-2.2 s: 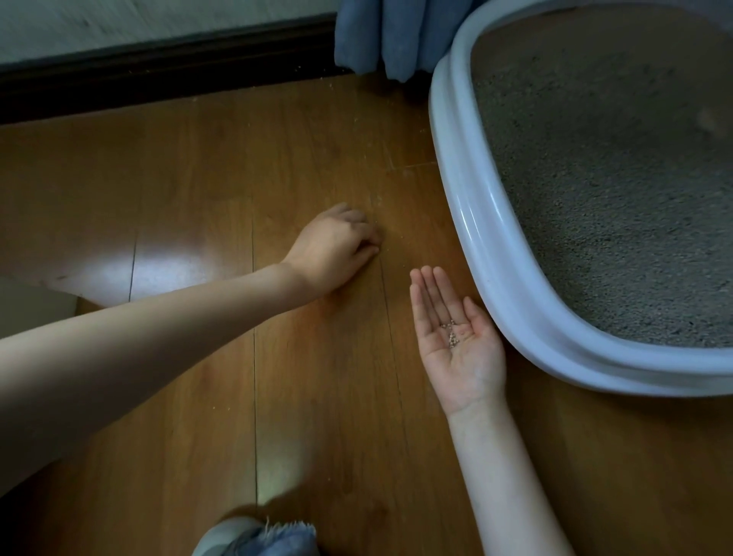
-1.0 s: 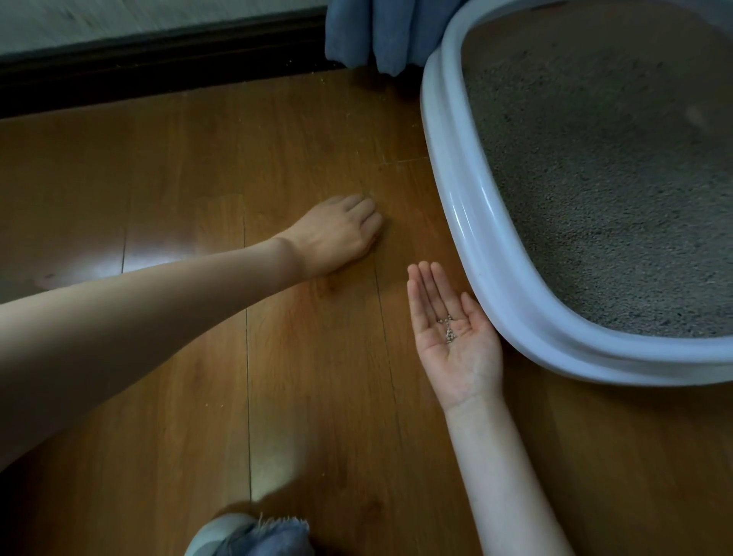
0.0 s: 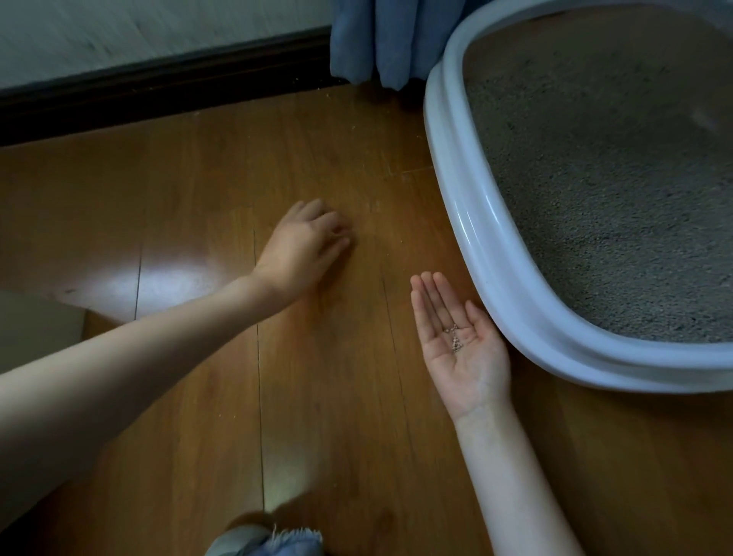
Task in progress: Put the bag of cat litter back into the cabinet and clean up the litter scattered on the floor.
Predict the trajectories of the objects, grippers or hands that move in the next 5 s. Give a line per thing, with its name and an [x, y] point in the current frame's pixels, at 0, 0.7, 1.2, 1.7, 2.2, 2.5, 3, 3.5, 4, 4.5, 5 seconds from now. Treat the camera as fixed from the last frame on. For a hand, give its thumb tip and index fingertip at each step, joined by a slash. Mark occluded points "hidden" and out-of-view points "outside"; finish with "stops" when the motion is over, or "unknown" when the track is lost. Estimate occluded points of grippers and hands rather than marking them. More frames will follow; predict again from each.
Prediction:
left hand: [343, 237]/[345, 229] [355, 237]/[363, 229] [368, 233]/[364, 225] [370, 248]/[382, 235] [404, 261]/[407, 251] [388, 265]/[396, 267] [434, 280]/[425, 283] [401, 258]/[404, 258] [388, 289]/[386, 287] [399, 280]/[389, 277] [427, 266]/[426, 266]
right hand: [456, 300]/[423, 281] [457, 295]/[423, 277] [453, 297]/[422, 279] [456, 300]/[425, 279] [460, 299]/[427, 281] [461, 300]/[428, 282] [460, 299]/[443, 289] [460, 302]/[431, 287] stops

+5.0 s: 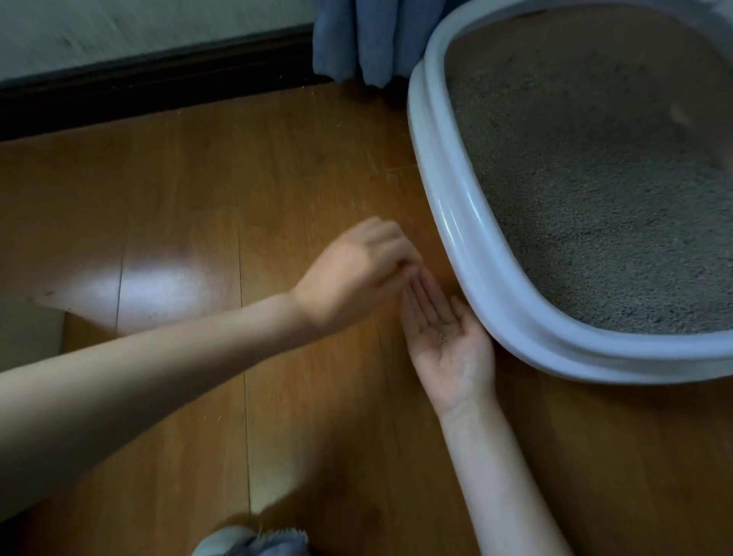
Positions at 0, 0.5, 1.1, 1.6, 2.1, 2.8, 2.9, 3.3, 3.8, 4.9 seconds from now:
small pile of grey cat litter granules: [442, 336] [434, 342] [438, 340] [436, 341] [437, 348] [434, 342] [434, 341] [434, 339] [433, 349] hidden
left hand: [411, 264]/[411, 263] [383, 237]/[385, 234] [379, 229]/[384, 227] [393, 240]/[386, 235] [432, 265]/[423, 271] [355, 263]/[358, 249] [362, 263]/[367, 244] [371, 249]/[377, 245] [385, 245]/[382, 240] [408, 345]/[407, 345]
right hand: [443, 295]/[417, 280] [431, 301]/[399, 286] [435, 299]/[403, 283] [437, 300]/[404, 283] [433, 298]/[417, 289] [430, 303]/[398, 289] [433, 302]/[400, 288] [433, 299]/[401, 283] [429, 306]/[396, 292] [400, 333]/[359, 319]

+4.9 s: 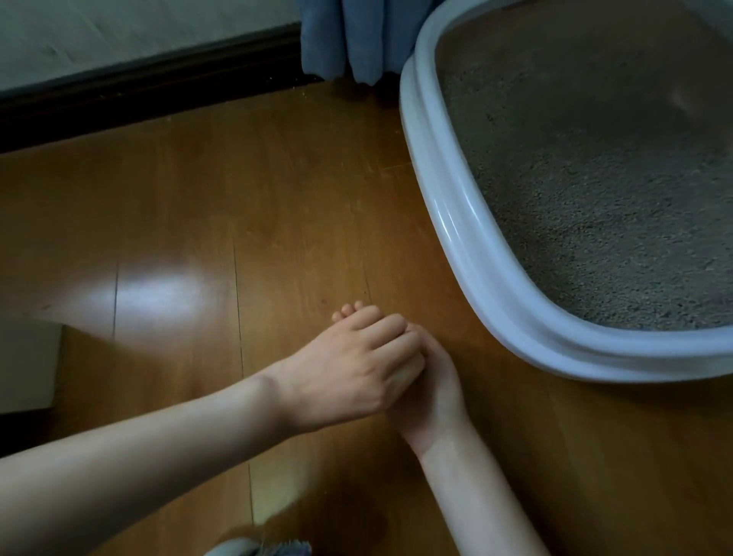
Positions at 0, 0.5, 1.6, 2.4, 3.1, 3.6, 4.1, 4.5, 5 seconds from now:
small pile of grey cat litter granules: hidden [391, 385] [412, 378] [405, 378] [404, 371] [322, 346] [270, 363] [373, 340] [426, 353]
left hand: [408, 349]/[407, 348] [341, 282]/[344, 282] [395, 263]/[380, 268] [363, 246]/[352, 248] [387, 250]/[375, 255] [296, 318]/[299, 314] [246, 343]/[239, 343] [312, 266]/[314, 264] [366, 254]/[359, 206]
right hand: [400, 335]/[357, 322] [386, 344]/[342, 342] [405, 334]/[362, 330] [400, 336]/[360, 329] [397, 328]/[361, 323] [315, 302]/[280, 305] [267, 315]/[218, 324] [372, 298]/[330, 289] [423, 312]/[383, 299]

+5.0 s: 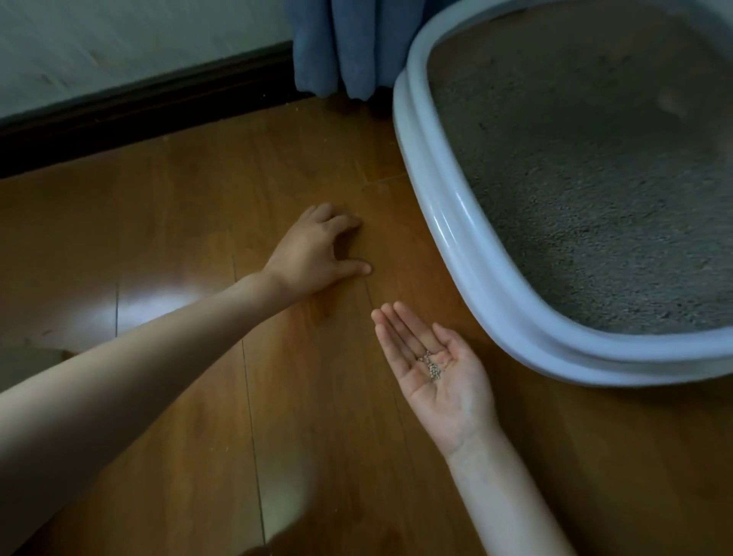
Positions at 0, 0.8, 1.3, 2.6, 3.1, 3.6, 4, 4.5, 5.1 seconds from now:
small pile of grey cat litter granules: [432, 366] [430, 350] [387, 326] hidden hidden hidden hidden hidden hidden
left hand: [367, 266]/[358, 218] [384, 243]/[385, 255] [345, 272]/[337, 283] unknown
right hand: [427, 324]/[387, 313] [427, 313]/[391, 303] [387, 286]/[344, 273] unknown

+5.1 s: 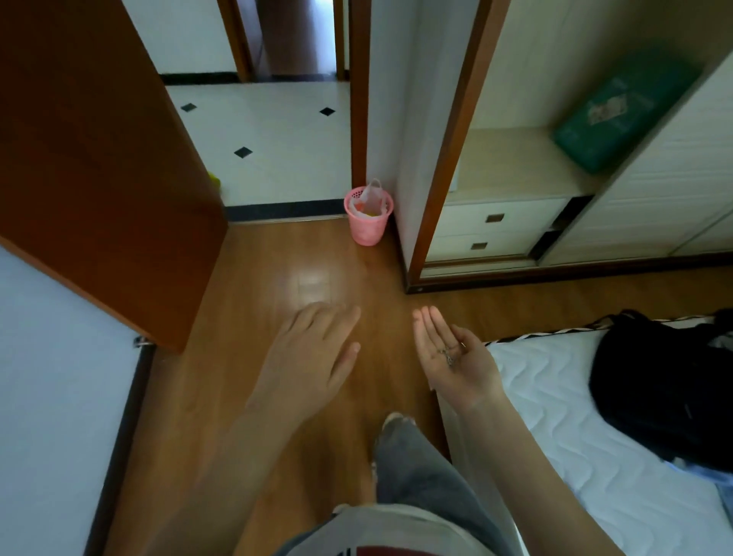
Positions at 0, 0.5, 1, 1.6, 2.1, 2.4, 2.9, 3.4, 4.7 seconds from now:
small pile of grey cat litter granules: [449, 357] [443, 172] [403, 125] [383, 95] [374, 180] [374, 200] hidden hidden hidden
left hand: [354, 340]/[353, 311] [372, 153]/[368, 158] [351, 108]/[348, 115] [350, 69]/[350, 79] [366, 167]/[369, 165] [372, 191]/[376, 194] [371, 192]/[373, 195] [375, 195]/[376, 196] [365, 186]/[367, 191]
right hand: [445, 329]/[422, 318] [441, 156]/[422, 149] [403, 119]/[388, 106] [381, 92]/[373, 84] [375, 173]/[367, 173] [377, 194]/[367, 194] [380, 198]/[372, 201] [381, 197]/[373, 203] [376, 188]/[373, 188]

